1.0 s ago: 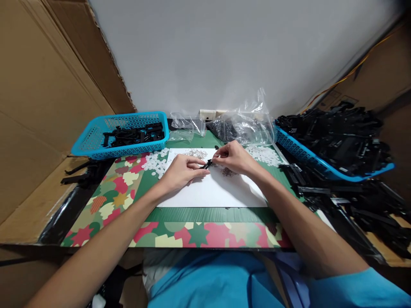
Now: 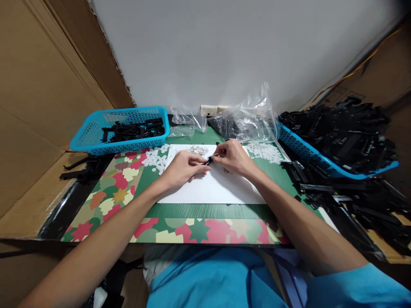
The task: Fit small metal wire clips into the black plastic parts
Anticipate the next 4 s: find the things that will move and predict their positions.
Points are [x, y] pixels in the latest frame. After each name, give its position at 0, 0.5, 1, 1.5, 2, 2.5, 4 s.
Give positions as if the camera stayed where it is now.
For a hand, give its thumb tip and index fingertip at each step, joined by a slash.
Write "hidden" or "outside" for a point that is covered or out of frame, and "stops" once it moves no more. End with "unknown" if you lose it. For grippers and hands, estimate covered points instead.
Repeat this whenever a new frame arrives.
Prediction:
black plastic part: [207, 162] [207, 162] [207, 162] [207, 162] [208, 161] [207, 159] [281, 194]
left hand: [214, 167]/[210, 165] [212, 167]/[209, 163] [211, 168]/[210, 164] [210, 169]/[210, 165] [208, 168]/[210, 168] [206, 163]/[209, 159] [204, 161]/[207, 160]
right hand: [215, 157]/[215, 160] [216, 159]/[219, 162] [219, 147]/[217, 148] [213, 141]/[214, 141] [213, 145]/[218, 147] [220, 138]/[220, 139] [288, 198]/[287, 200]

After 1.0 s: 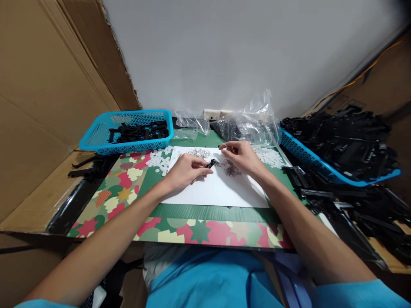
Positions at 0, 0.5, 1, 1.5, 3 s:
black plastic part: [209, 164] [209, 164] [210, 163] [209, 162] [282, 199]
left hand: [213, 171]/[212, 167] [212, 171]/[212, 167] [210, 170]/[212, 171] [208, 166]/[211, 161] [206, 163]/[209, 163]
right hand: [222, 150]/[220, 151] [216, 145]/[217, 145] [215, 148]/[220, 150] [222, 141]/[222, 143] [289, 202]/[287, 205]

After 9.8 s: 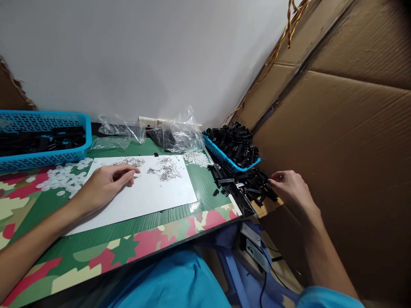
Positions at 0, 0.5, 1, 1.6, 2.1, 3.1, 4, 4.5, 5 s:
left hand: [136, 172]/[137, 173] [136, 172]/[137, 174] [136, 171]/[135, 175] [135, 172]/[135, 173] [135, 172]/[136, 172] [136, 172]/[136, 173] [133, 170]/[136, 170] [123, 160]/[129, 153] [110, 156]/[117, 147]
right hand: [270, 179]/[272, 180] [262, 175]/[266, 175] [267, 199]/[265, 196] [264, 204]/[260, 203] [259, 205]/[256, 203] [240, 205]/[233, 204] [252, 201]/[250, 195] [211, 163]/[200, 152] [164, 160]/[164, 163]

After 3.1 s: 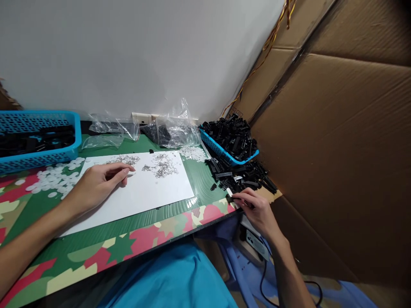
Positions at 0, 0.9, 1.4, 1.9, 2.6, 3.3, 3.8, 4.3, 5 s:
left hand: [130, 171]/[132, 172] [128, 168]/[131, 169] [116, 159]/[122, 152] [102, 155]/[109, 146] [28, 136]/[17, 128] unknown
right hand: [238, 199]/[232, 199] [251, 194]/[248, 188] [205, 158]/[194, 147] [160, 157]/[160, 160] [161, 159]/[156, 161] unknown

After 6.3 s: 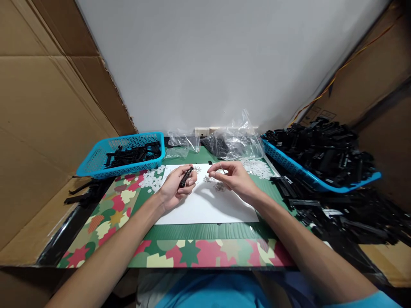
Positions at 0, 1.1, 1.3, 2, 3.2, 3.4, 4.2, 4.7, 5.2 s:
black plastic part: [186, 176] [197, 172] [200, 172] [201, 175] [198, 173] stops
left hand: [193, 167]/[191, 173] [199, 172]/[206, 171] [201, 175]/[203, 177] [202, 170]/[205, 180] [199, 168]/[210, 168] [200, 169]/[210, 167] [200, 169]/[211, 165] [199, 168]/[211, 164] [198, 171]/[200, 181]
right hand: [210, 173]/[209, 174] [212, 168]/[212, 169] [212, 169]/[211, 170] [208, 176]/[206, 177] [205, 182]/[203, 182] [205, 182]/[203, 182] [204, 182]/[203, 183] [203, 183]/[201, 181] [204, 181]/[200, 176]

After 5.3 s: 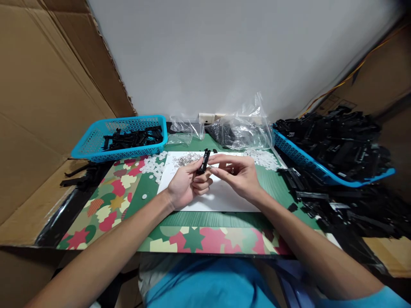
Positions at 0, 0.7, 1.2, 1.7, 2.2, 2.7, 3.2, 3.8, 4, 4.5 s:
black plastic part: [204, 162] [202, 160] [201, 161] [205, 163] [206, 165] [208, 167] [207, 166] [208, 166] [211, 169] [220, 165]
left hand: [205, 157]/[209, 167] [204, 154]/[216, 152] [203, 154]/[215, 152] [208, 158]/[221, 157] [208, 158]/[222, 159] [211, 160]/[223, 161] [208, 158]/[222, 157] [208, 159]/[225, 161] [214, 163]/[229, 174] [220, 167]/[221, 161]
right hand: [212, 169]/[210, 165] [210, 171]/[209, 172] [210, 176]/[211, 179] [212, 177]/[211, 177] [215, 176]/[211, 178] [215, 177]/[213, 181] [210, 177]/[210, 177] [220, 164]/[216, 151] [222, 160]/[217, 152] [226, 155]/[229, 165]

